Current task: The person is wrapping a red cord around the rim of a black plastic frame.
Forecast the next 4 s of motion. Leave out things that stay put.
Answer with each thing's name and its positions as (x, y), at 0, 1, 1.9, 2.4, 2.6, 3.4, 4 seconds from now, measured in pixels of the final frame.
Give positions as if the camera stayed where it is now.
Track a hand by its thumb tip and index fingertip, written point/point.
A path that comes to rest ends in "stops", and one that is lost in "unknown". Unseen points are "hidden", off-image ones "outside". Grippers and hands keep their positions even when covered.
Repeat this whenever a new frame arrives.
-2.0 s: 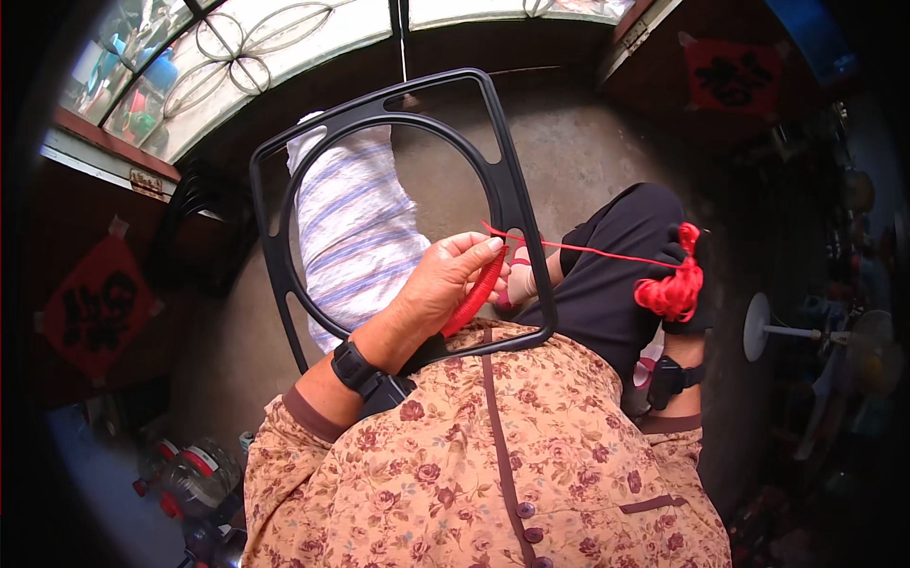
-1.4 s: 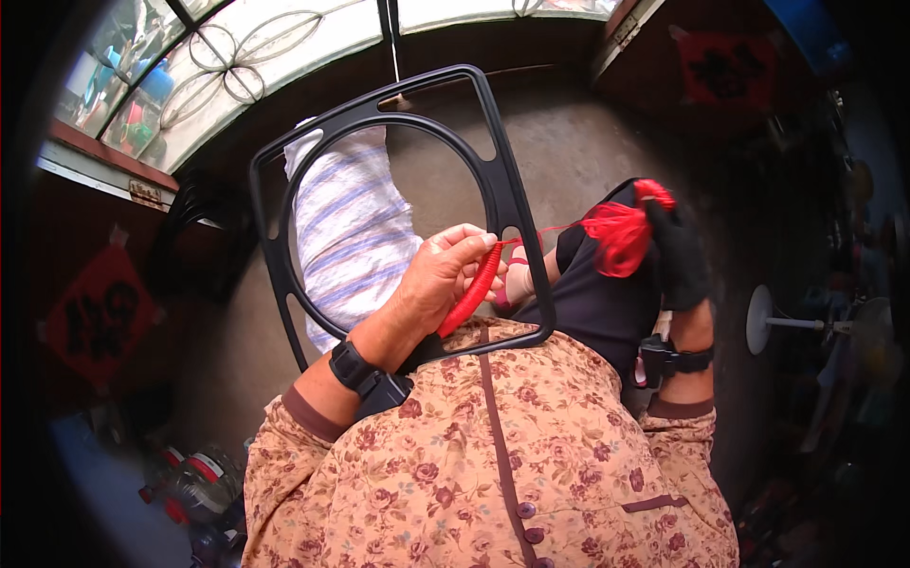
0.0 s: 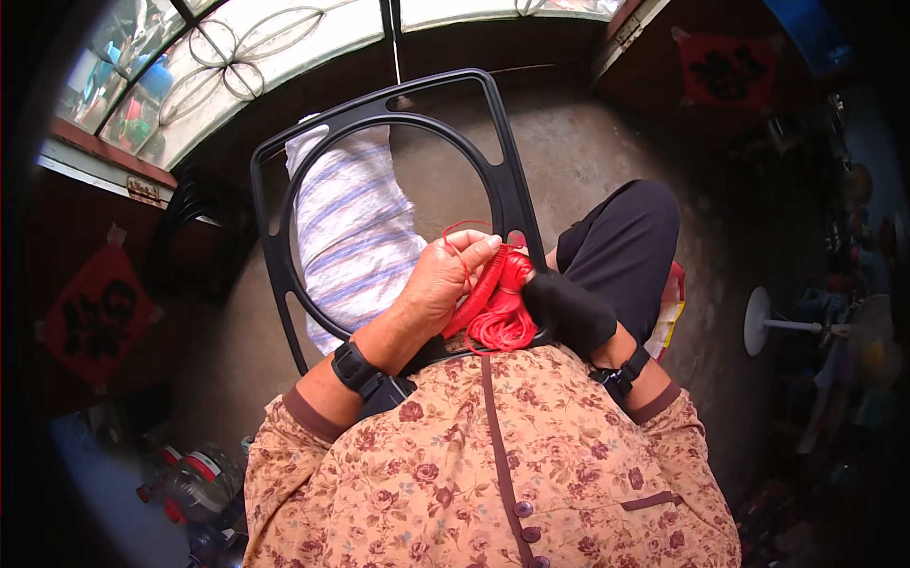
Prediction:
red cord bundle: (503, 302) (561, 197) (508, 295) (567, 289) (635, 271) (513, 265) (516, 298)
right hand: (516, 280)/(498, 271) (562, 188)/(569, 173) (522, 282)/(509, 259) (576, 251)/(550, 249) (656, 241)/(643, 224) (528, 173)/(470, 189) (513, 289)/(500, 265)

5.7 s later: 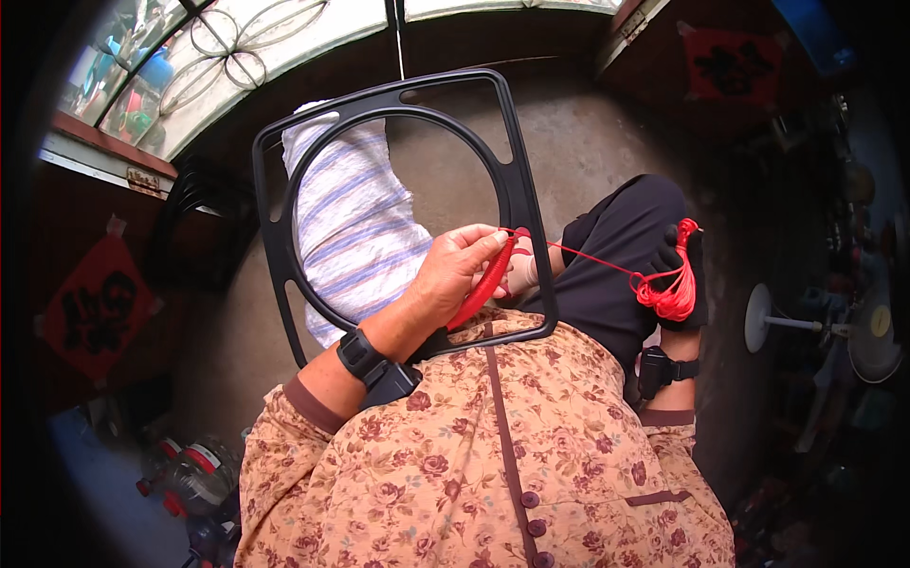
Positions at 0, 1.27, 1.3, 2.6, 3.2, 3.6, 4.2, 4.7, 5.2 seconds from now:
black plastic frame: (401, 223) (390, 220) (390, 221) (399, 210) (382, 221) (380, 221) (365, 210) (379, 209) (382, 216)
red cord bundle: (674, 281) (512, 271) (514, 279) (635, 267) (541, 266) (545, 256) (486, 133) (499, 144) (489, 169)
left hand: (501, 230)/(510, 241) (489, 228)/(500, 229) (489, 226)/(499, 230) (498, 219)/(508, 227) (473, 231)/(483, 234) (475, 233)/(490, 245) (470, 251)/(486, 277) (478, 254)/(490, 278) (480, 257)/(492, 280)
right hand: (699, 245)/(681, 235) (523, 270)/(508, 240) (525, 281)/(509, 248) (662, 203)/(641, 211) (540, 227)/(531, 227) (549, 196)/(528, 212) (493, 86)/(497, 63) (545, 121)/(531, 85) (493, 158)/(500, 126)

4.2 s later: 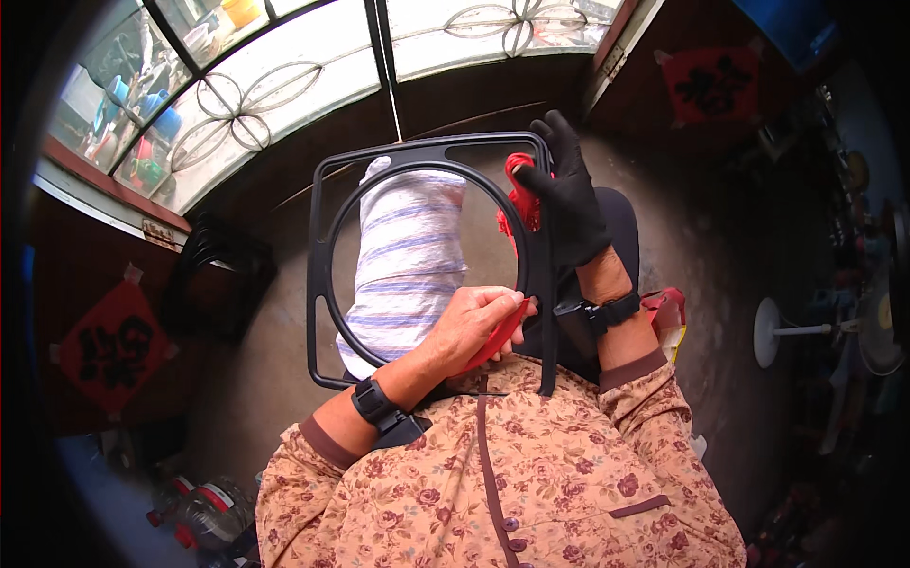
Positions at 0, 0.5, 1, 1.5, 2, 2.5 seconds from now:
black plastic frame: (425, 264) (443, 262) (442, 269) (442, 251) (449, 264) (453, 262)
red cord bundle: (522, 196) (536, 205) (525, 226) (585, 200) (561, 303) (487, 254)
left hand: (518, 293)/(530, 315) (528, 293)/(537, 313) (527, 297)/(536, 316) (517, 310)/(512, 329) (497, 336)/(493, 350) (497, 331)/(486, 347)
right hand: (528, 158)/(525, 137) (571, 185)/(556, 156) (529, 216)/(530, 189) (596, 150)/(599, 121) (637, 153)/(637, 136) (536, 288)/(514, 283)

